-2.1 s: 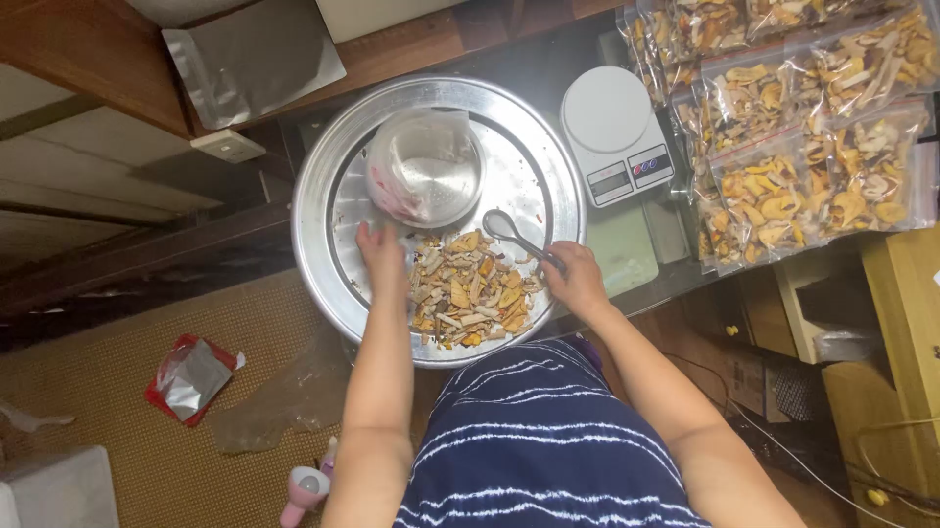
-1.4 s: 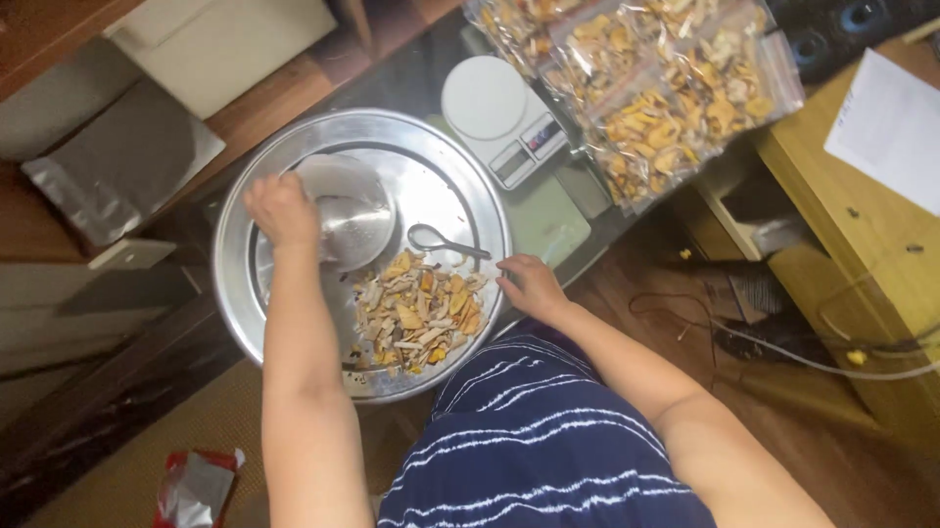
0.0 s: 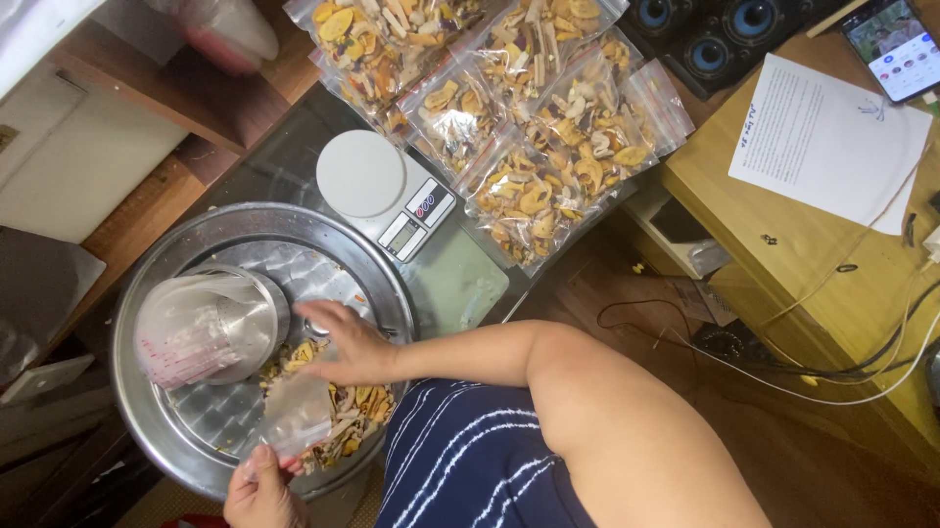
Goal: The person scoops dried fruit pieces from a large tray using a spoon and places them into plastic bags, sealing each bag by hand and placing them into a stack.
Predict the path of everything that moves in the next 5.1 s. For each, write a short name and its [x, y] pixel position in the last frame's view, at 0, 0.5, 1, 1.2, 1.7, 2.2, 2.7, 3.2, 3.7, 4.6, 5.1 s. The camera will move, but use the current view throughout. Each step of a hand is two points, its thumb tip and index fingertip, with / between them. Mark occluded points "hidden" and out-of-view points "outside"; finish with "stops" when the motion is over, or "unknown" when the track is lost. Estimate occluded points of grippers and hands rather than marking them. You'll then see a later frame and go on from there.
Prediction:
metal spoon: [339, 318] [339, 318] [339, 318] [339, 318] [339, 318] [339, 318] [339, 318] [339, 318] [332, 315] [328, 357] [309, 408]
small clear zip bag: [298, 412] [274, 452] [282, 452] [286, 452] [293, 439] [253, 468] [270, 424] [261, 494] [307, 459] [319, 449] [327, 442]
left hand: [257, 452]/[268, 458] [301, 457]/[275, 462] [307, 453]/[275, 445] [308, 461]/[276, 448] [301, 438]/[293, 436] [290, 449]/[256, 462] [284, 465]/[254, 451] [239, 523]/[229, 504] [282, 478]/[274, 466] [292, 463]/[285, 451] [285, 455]/[277, 444]
right hand: [305, 373]/[295, 304] [284, 433]/[251, 431] [334, 489]/[250, 435] [333, 478]/[255, 451] [325, 465]/[280, 448] [298, 448]/[284, 448] [296, 435]/[285, 433] [304, 417]/[287, 406] [359, 321]/[354, 307] [326, 351]/[322, 351] [310, 410]/[301, 410]

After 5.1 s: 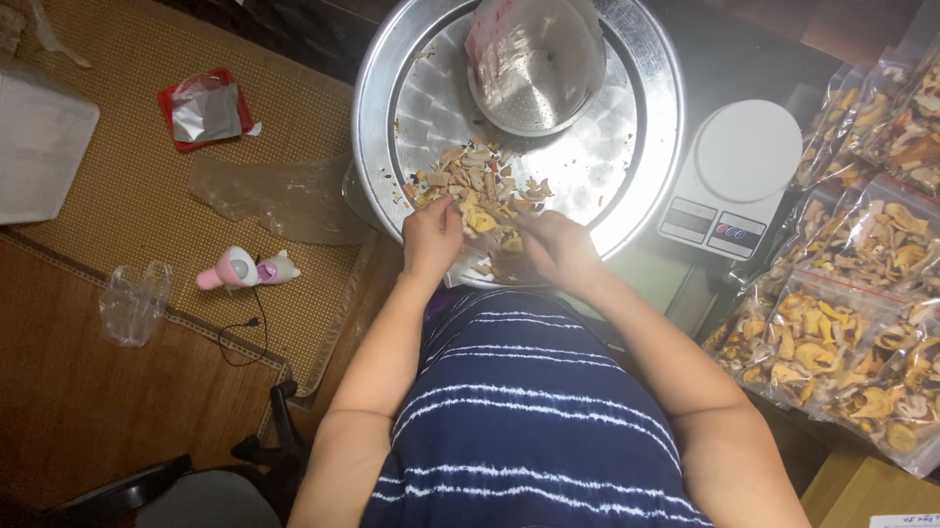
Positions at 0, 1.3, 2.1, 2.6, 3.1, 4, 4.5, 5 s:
metal spoon: [511, 223] [540, 212] [547, 272] [530, 248] [531, 216] [590, 186] [517, 216] [524, 208]
small clear zip bag: [473, 249] [463, 237] [436, 237] [439, 238] [456, 233] [439, 241] [444, 239] [461, 237]
left hand: [450, 214]/[452, 200] [437, 219]/[441, 206] [407, 213]/[415, 196] [411, 216]/[418, 197] [434, 214]/[439, 200] [409, 222]/[415, 204] [413, 220]/[420, 203] [439, 216]/[442, 203]
right hand: [528, 233]/[517, 220] [569, 215]/[561, 210] [578, 239]/[577, 242] [553, 227]/[553, 228] [571, 200]/[561, 199] [612, 210]/[606, 203] [548, 212]/[539, 207] [565, 210]/[550, 205]

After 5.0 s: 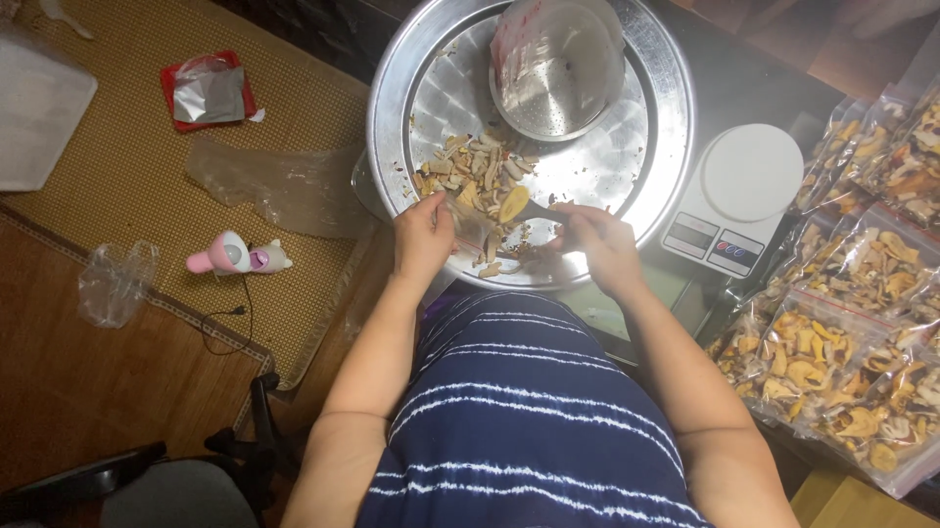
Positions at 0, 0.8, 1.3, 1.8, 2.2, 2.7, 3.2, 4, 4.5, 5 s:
metal spoon: [535, 211] [475, 267] [518, 212] [533, 201] [503, 202] [561, 172] [512, 205] [522, 180] [549, 204] [519, 218]
small clear zip bag: [468, 235] [403, 231] [429, 234] [459, 231] [448, 230] [423, 231] [433, 231] [442, 234] [410, 226] [428, 231]
left hand: [449, 212]/[453, 199] [366, 211]/[371, 193] [398, 216]/[405, 200] [433, 211]/[440, 197] [429, 210]/[435, 197] [392, 215]/[397, 198] [404, 216]/[409, 199] [414, 210]/[422, 194] [372, 203]/[379, 190] [392, 209]/[400, 192]
right hand: [574, 216]/[559, 211] [509, 247]/[504, 253] [542, 207]/[533, 204] [575, 197]/[564, 192] [537, 226]/[526, 210] [574, 201]/[574, 188] [538, 204]/[525, 204] [564, 212]/[553, 195] [577, 230]/[565, 219] [562, 213]/[547, 211]

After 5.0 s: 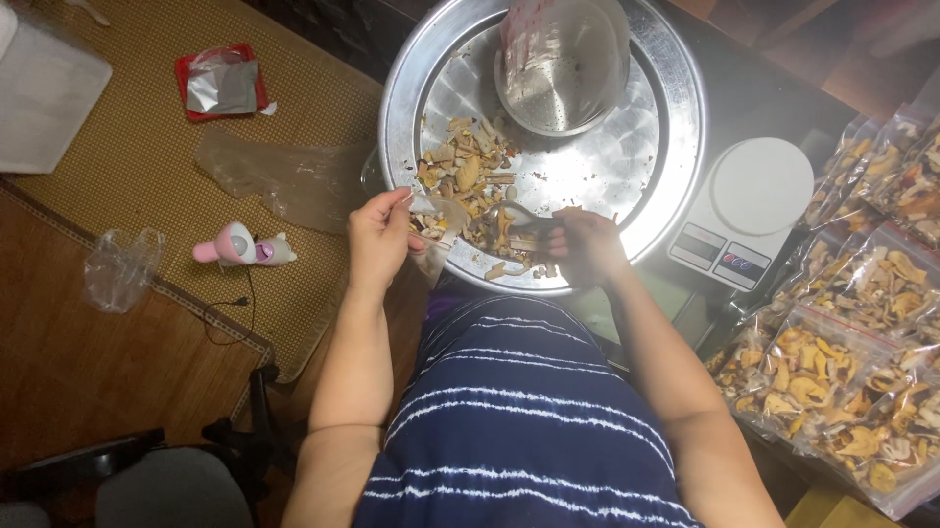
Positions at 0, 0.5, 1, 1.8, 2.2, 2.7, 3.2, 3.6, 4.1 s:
metal spoon: [526, 220] [500, 210] [617, 205] [538, 226] [516, 203] [516, 259] [507, 210] [503, 203] [485, 213]
small clear zip bag: [436, 230] [464, 226] [419, 209] [439, 221] [469, 224] [408, 226] [394, 242] [417, 241] [456, 233]
left hand: [401, 207]/[410, 191] [435, 205]/[443, 185] [379, 191]/[385, 173] [405, 201]/[413, 184] [437, 205]/[448, 188] [366, 214]/[374, 192] [354, 231]/[360, 210] [379, 228]/[388, 209] [427, 217]/[437, 197]
right hand: [569, 216]/[554, 215] [539, 243]/[528, 223] [647, 228]/[640, 220] [587, 226]/[575, 222] [570, 220]/[552, 209] [559, 223]/[549, 233] [526, 203]/[522, 202] [553, 190]/[543, 189] [523, 231]/[509, 220]

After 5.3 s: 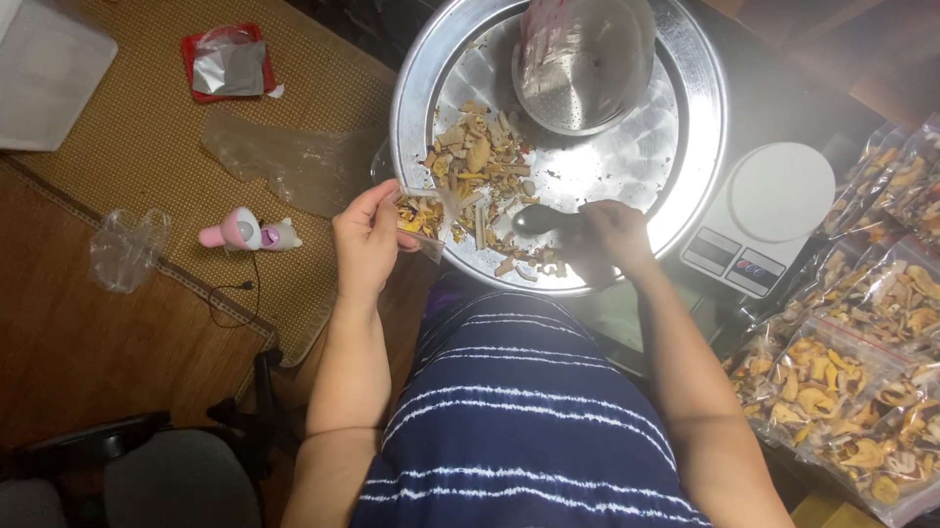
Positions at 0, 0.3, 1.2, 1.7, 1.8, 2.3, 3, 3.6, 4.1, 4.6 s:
metal spoon: [549, 220] [611, 236] [515, 224] [515, 202] [525, 199] [531, 184] [563, 172] [523, 200] [529, 203] [615, 177]
small clear zip bag: [421, 219] [426, 211] [418, 217] [424, 220] [427, 219] [473, 204] [405, 204] [421, 209] [492, 208] [478, 190]
left hand: [386, 202]/[393, 181] [387, 197]/[395, 175] [377, 205]/[384, 184] [384, 206]/[391, 185] [388, 204]/[396, 185] [443, 189]/[452, 168] [359, 194]/[365, 171] [380, 198]/[386, 175] [461, 189]/[471, 166] [441, 159]/[447, 142]
right hand: [590, 211]/[583, 211] [637, 224]/[632, 222] [540, 212]/[533, 215] [550, 193]/[538, 195] [563, 188]/[552, 189] [578, 189]/[565, 185] [587, 186]/[584, 177] [557, 197]/[546, 195] [562, 216]/[546, 204] [652, 214]/[637, 196]

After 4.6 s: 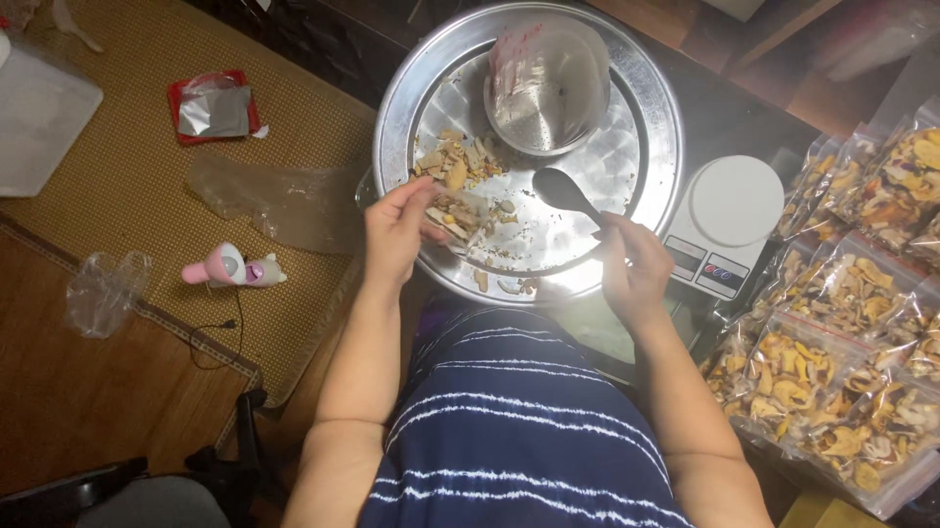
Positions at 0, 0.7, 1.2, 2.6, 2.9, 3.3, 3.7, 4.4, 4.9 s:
metal spoon: [570, 197] [549, 236] stops
small clear zip bag: [457, 219] [487, 250] [503, 231] [548, 285] [550, 293] [555, 299] stops
left hand: [420, 193]/[426, 177] [487, 209]/[516, 195] [462, 198]/[482, 179] [538, 282]/[535, 253] [547, 286]/[545, 271] [558, 286]/[556, 276] [557, 290]/[557, 275] [556, 298]/[556, 290] [554, 300]/[549, 286]
right hand: [614, 230]/[600, 215] [511, 277]/[534, 192] [544, 228]/[535, 228] [561, 267]/[565, 252] [564, 280]/[563, 271] [566, 285]/[567, 280] [570, 289]/[570, 279] [570, 293]/[570, 288] [571, 294]/[570, 288]

